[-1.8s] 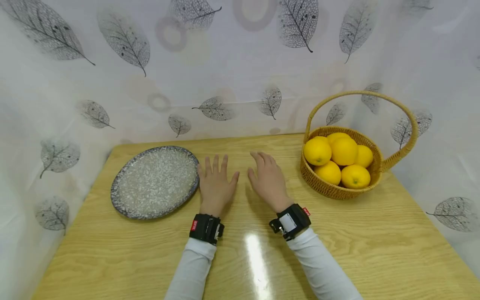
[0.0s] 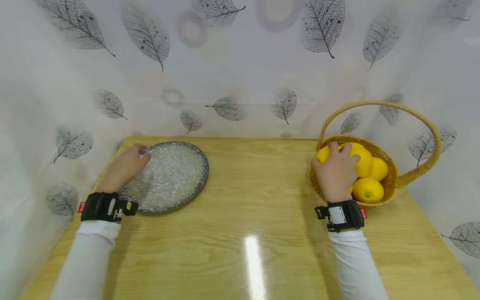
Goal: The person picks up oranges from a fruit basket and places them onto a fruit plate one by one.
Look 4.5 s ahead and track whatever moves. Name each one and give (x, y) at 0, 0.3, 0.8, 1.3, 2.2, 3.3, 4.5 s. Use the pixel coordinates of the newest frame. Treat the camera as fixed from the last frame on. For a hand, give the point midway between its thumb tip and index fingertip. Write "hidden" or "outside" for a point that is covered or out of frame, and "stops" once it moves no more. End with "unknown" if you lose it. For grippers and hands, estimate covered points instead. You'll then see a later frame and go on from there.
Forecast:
speckled gray plate: (163, 177) (163, 177) (165, 178) (164, 179) (178, 182) (220, 189) (262, 198)
left hand: (146, 148) (139, 145) (130, 157) (131, 161) (145, 165) (183, 172) (221, 181)

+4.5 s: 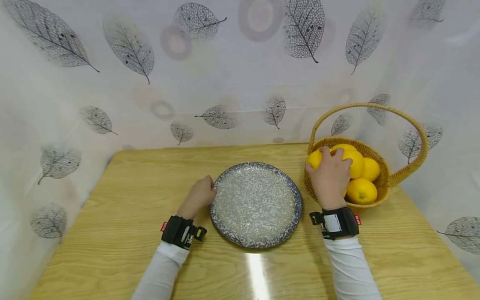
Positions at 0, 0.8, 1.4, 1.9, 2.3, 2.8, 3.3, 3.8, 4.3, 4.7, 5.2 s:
yellow-orange citrus fruit: (320, 162) (320, 161) (320, 160) (319, 160) (319, 159) (304, 152) (279, 152) (257, 158) (242, 167) stops
right hand: (316, 157) (316, 156) (316, 157) (316, 156) (316, 154) (301, 148) (273, 149) (253, 156) (238, 165) (237, 168) (236, 168)

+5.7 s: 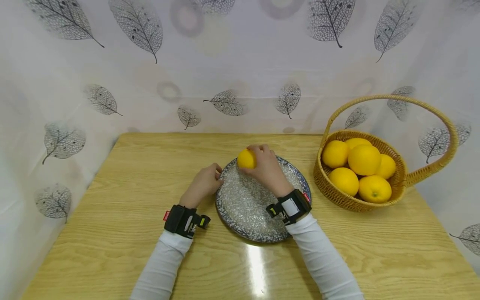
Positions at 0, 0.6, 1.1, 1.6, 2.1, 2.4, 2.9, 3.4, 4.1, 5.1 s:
right hand: (244, 159) (242, 161) (242, 159) (252, 148) (288, 136) (320, 130) (363, 133) (363, 147) stops

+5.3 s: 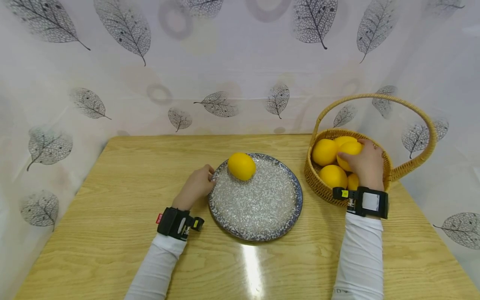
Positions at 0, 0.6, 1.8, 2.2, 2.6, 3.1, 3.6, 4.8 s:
yellow-orange citrus fruit: (351, 156) (348, 151) (324, 147) (319, 145) (307, 144) (290, 146) (284, 148) (274, 155)
right hand: (352, 146) (347, 141) (321, 138) (316, 135) (304, 136) (286, 140) (280, 142) (269, 149)

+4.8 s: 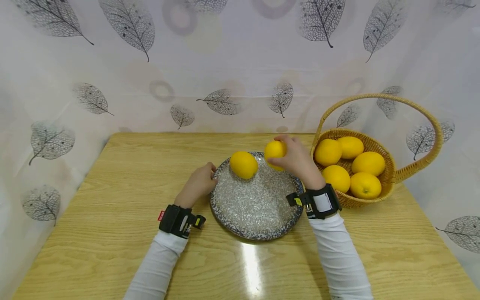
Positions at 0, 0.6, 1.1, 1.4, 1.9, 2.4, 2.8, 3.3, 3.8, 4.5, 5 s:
yellow-orange citrus fruit: (277, 154) (272, 159) (270, 161) stops
right hand: (272, 149) (267, 153) (264, 156) (264, 159) (262, 158) (264, 158) stops

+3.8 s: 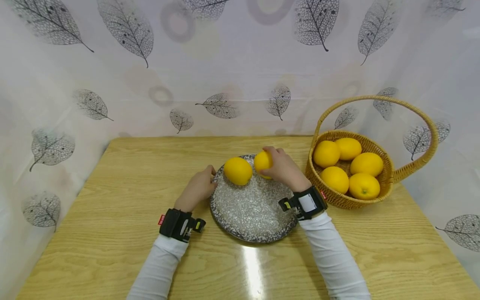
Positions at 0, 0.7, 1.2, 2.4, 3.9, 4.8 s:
right hand: (261, 159) (263, 158) (264, 158) (270, 153) (297, 144) (324, 148)

